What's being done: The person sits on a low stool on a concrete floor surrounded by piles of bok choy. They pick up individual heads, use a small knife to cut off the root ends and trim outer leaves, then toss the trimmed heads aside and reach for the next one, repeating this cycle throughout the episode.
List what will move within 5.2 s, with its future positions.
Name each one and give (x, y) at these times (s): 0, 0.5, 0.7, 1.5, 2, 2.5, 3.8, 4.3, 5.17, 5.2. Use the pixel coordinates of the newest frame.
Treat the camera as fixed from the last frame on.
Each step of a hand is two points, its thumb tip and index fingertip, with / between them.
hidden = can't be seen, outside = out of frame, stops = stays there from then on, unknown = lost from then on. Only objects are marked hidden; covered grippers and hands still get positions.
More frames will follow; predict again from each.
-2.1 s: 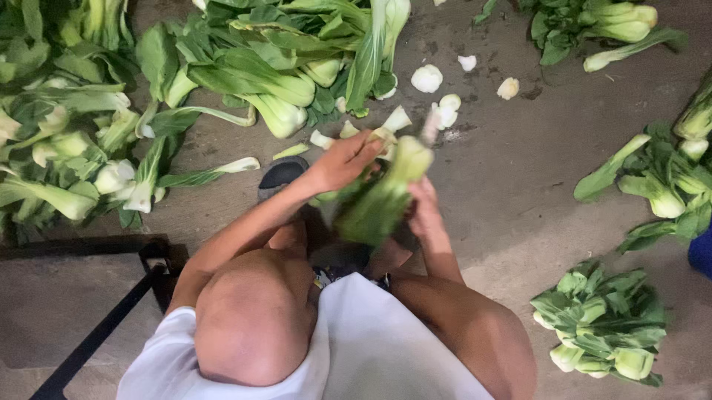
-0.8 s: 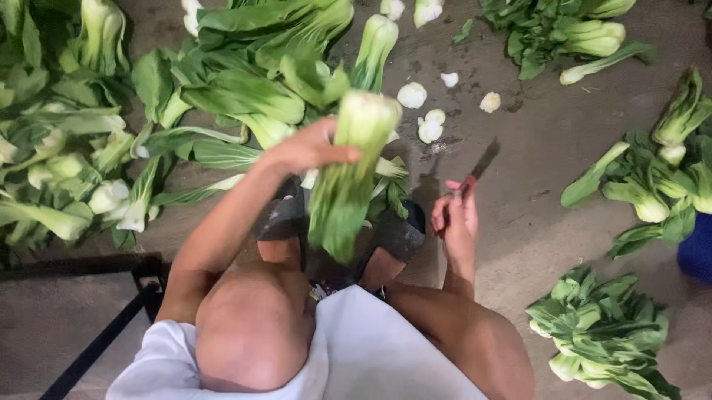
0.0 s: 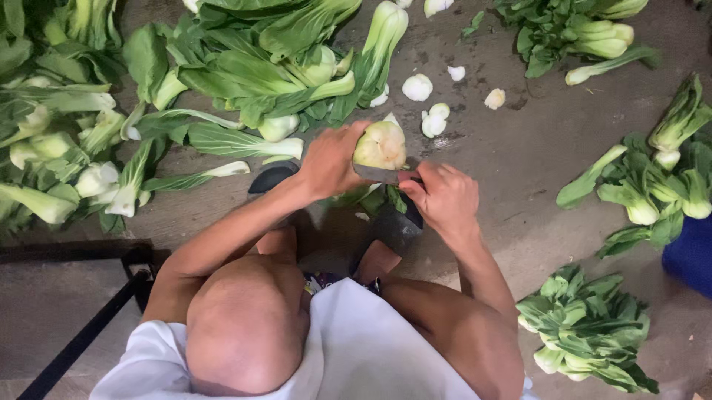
small knife with red handle: (389, 176) (406, 167) (438, 156) (487, 201) (512, 224) (504, 179) (433, 147) (483, 202) (565, 293) (560, 277)
bok choy head: (379, 150) (378, 160) (378, 168) (529, 255) (550, 301) stops
bok choy head: (317, 20) (317, 20) (317, 20) (317, 20) outside (360, 87) (382, 206) (379, 184) (499, 294) (504, 299)
left hand: (378, 175)/(368, 122) (373, 188)/(368, 134) (374, 202)/(366, 147) (356, 166)/(337, 145) outside (362, 124)/(347, 32) (382, 222)/(388, 182) (380, 181)/(361, 113) (304, 96)/(316, 55) (305, 85)/(322, 41)
right hand: (397, 183)/(419, 182) (420, 158)/(433, 165) (448, 160)/(438, 168) (547, 254)/(545, 240) (518, 215)/(515, 210) (483, 184)/(480, 178) (448, 145)/(435, 167) (374, 196)/(384, 158) (604, 281)/(599, 268) (602, 277)/(597, 265)

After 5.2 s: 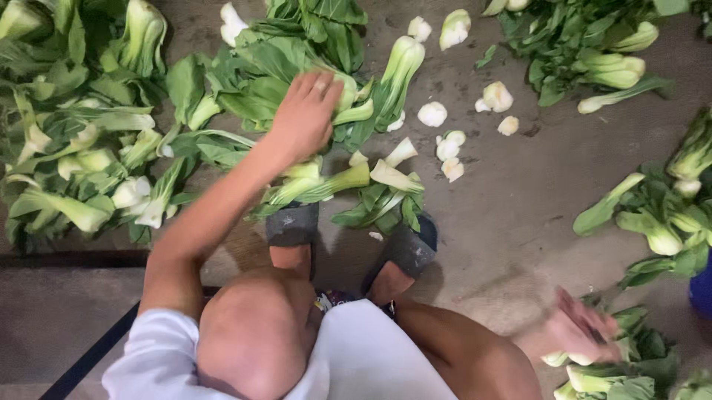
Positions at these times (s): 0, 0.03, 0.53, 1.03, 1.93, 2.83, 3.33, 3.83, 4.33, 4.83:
small knife with red handle: (586, 326) (580, 309) (524, 225) (430, 208) (400, 192) (434, 194) (388, 212) (427, 193) (430, 170) (459, 183)
bok choy head: (502, 307) (508, 312) outside outside outside outside outside outside outside hidden
bok choy head: (300, 83) (300, 83) (334, 94) (381, 160) (384, 179) (387, 215) (385, 186) (382, 186) (404, 229) (633, 386)
left hand: (323, 120)/(337, 83) (325, 110)/(343, 71) (328, 115)/(337, 61) (393, 200)/(391, 135) (388, 205)/(372, 154) (375, 241)/(383, 184) (377, 221)/(374, 165) (371, 210)/(370, 162) (363, 172)/(359, 137) (269, 167)/(293, 131)
right hand: (628, 315)/(622, 300) (626, 310)/(619, 297) (521, 223)/(508, 213) (432, 217)/(433, 213) (413, 200)/(409, 198) (439, 193)/(439, 199) (397, 219)/(405, 220) (424, 203)/(408, 211) (419, 199)/(393, 198) (554, 282)/(544, 260)

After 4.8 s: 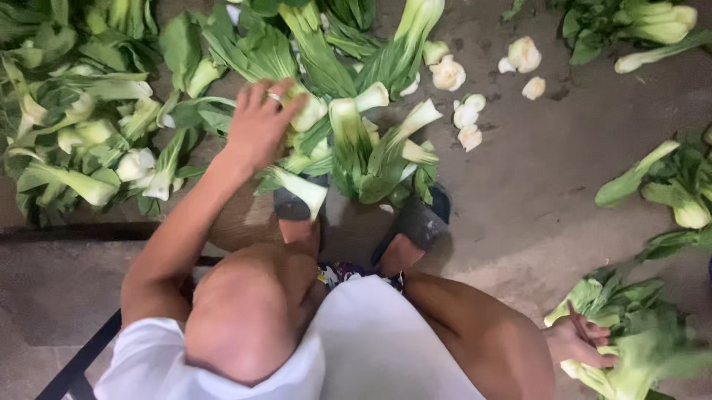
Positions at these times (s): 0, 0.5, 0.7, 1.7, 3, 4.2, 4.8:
small knife with red handle: (475, 152) (513, 169) (429, 185) (404, 170) hidden (520, 225) (443, 180)
bok choy head: (645, 361) (625, 384) (625, 384) (625, 384) (625, 384) hidden hidden
bok choy head: (273, 80) (331, 123) (367, 145) (383, 158) (386, 189) hidden hidden
slender bok choy head: (407, 42) (407, 42) (407, 42) (407, 42) (407, 42) (409, 37) (411, 143)
left hand: (276, 136)/(299, 97) (332, 155)/(332, 101) (374, 185)/(366, 110) (388, 188)/(378, 134) (385, 171)/(392, 161) (429, 40)/outside (424, 181)/(423, 114)
right hand: (568, 254)/(560, 232) (497, 179)/(482, 170) (441, 180)/(436, 185) (425, 161)/(415, 176) (389, 211)/(396, 171) (538, 218)/(530, 209) (465, 168)/(458, 178)

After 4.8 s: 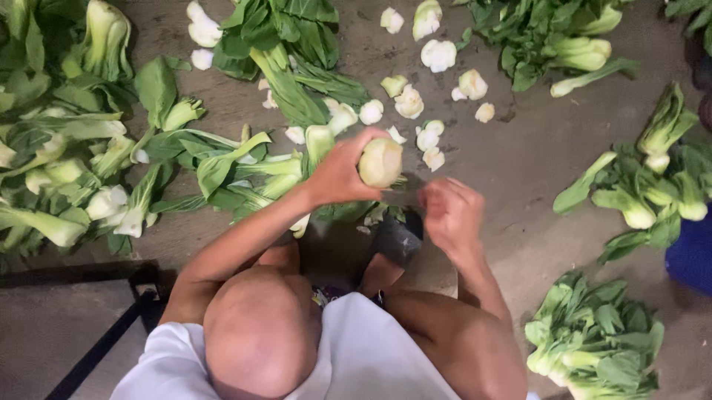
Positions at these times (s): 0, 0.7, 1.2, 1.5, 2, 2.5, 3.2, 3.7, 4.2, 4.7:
small knife with red handle: (414, 198) (407, 177) (400, 168) (439, 186) (506, 217) (458, 200) (448, 181) (393, 188) (384, 191) (425, 154)
slender bok choy head: (379, 164) (368, 193) (372, 187) (396, 197) hidden hidden hidden hidden hidden hidden
bok choy head: (278, 24) (278, 24) (278, 24) (278, 24) (278, 24) outside (310, 84) (361, 161) (368, 168) (376, 215)
left hand: (396, 200)/(390, 138) (374, 230)/(379, 182) (355, 166)/(362, 151) (287, 136)/(289, 124) (275, 157)/(262, 136) outside (328, 124)/(315, 75) (376, 199)/(364, 143) (376, 201)/(370, 154) (380, 229)/(384, 183)
right hand: (433, 185)/(428, 196) (430, 171)/(420, 185) (379, 195)/(378, 176) (421, 183)/(405, 179) (506, 211)/(501, 202) (459, 191)/(452, 187) (433, 187)/(424, 180) (418, 179)/(411, 191) (411, 174)/(407, 191) (438, 155)/(435, 174)

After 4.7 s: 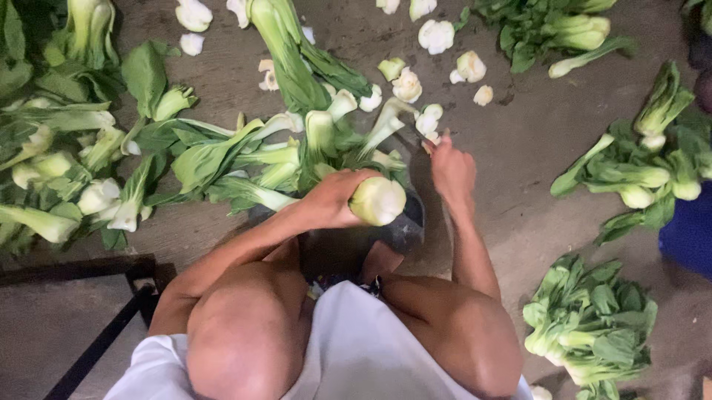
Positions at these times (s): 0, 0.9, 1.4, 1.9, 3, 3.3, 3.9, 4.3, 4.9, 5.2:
small knife with red handle: (423, 140) (512, 232) (554, 276) (492, 165) (380, 183) (380, 163) (375, 190) (395, 167) (370, 190) (397, 171)
bok choy head: (376, 201) (435, 196) (592, 336) hidden hidden hidden hidden hidden hidden hidden
bok choy head: (289, 50) (289, 50) (289, 50) (303, 66) (356, 163) (350, 157) (355, 165) (356, 183) (352, 166) (375, 207)
left hand: (380, 216)/(383, 170) (292, 135)/(272, 121) (291, 35)/(268, 46) (333, 96)/(298, 37) (365, 201)/(355, 152) (353, 192)/(352, 151) (353, 203)/(359, 152) (355, 222)/(365, 168) (352, 203)/(348, 144) (360, 231)/(367, 173)
right hand: (436, 140)/(433, 160) (453, 188)/(440, 179) (571, 255)/(564, 246) (482, 170)/(466, 164) (392, 185)/(403, 182) (392, 163)/(396, 167) (390, 190)/(396, 190) (405, 168)/(402, 167) (384, 197)/(393, 195) (407, 171)/(406, 169)

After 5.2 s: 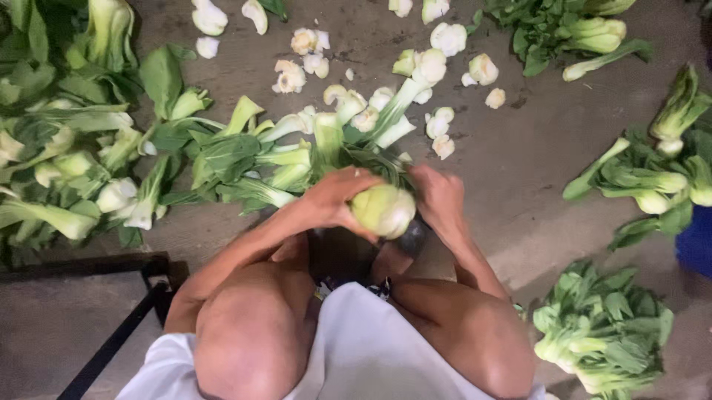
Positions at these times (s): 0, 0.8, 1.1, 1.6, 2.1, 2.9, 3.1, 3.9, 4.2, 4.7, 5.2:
small knife with red handle: (405, 173) (381, 187) (393, 177) (398, 164) (439, 140) (432, 181) (441, 197) (514, 244) (481, 201) (475, 112) (390, 118)
bok choy head: (383, 210) (363, 177) (360, 180) (359, 171) (319, 177) (387, 203) (402, 215) hidden hidden hidden hidden
loose bok choy leaf with white stalk: hidden hidden hidden (379, 96) (379, 96) (379, 96) (379, 96) (379, 96) (301, 48) hidden hidden
bunch of loose bok choy leaves: hidden hidden hidden hidden hidden hidden hidden (358, 156) (307, 141) (144, 107) (141, 89)
left hand: (367, 233)/(376, 175) (362, 211)/(357, 153) (355, 221)/(354, 165) (364, 194)/(358, 143) (322, 153)/(357, 145) (351, 133)/(351, 130) (366, 151)/(366, 130) (380, 173)/(427, 169) (349, 125)/(360, 105) (238, 133)/(215, 90) (277, 164)/(279, 156)
right hand: (416, 173)/(414, 171) (391, 196)/(400, 192) (407, 173)/(410, 178) (381, 191)/(385, 171) (415, 163)/(426, 147) (398, 206)/(399, 192) (424, 209)/(412, 198) (512, 234)/(509, 229) (492, 194)/(485, 180) (458, 117)/(465, 103) (390, 131)/(394, 114)

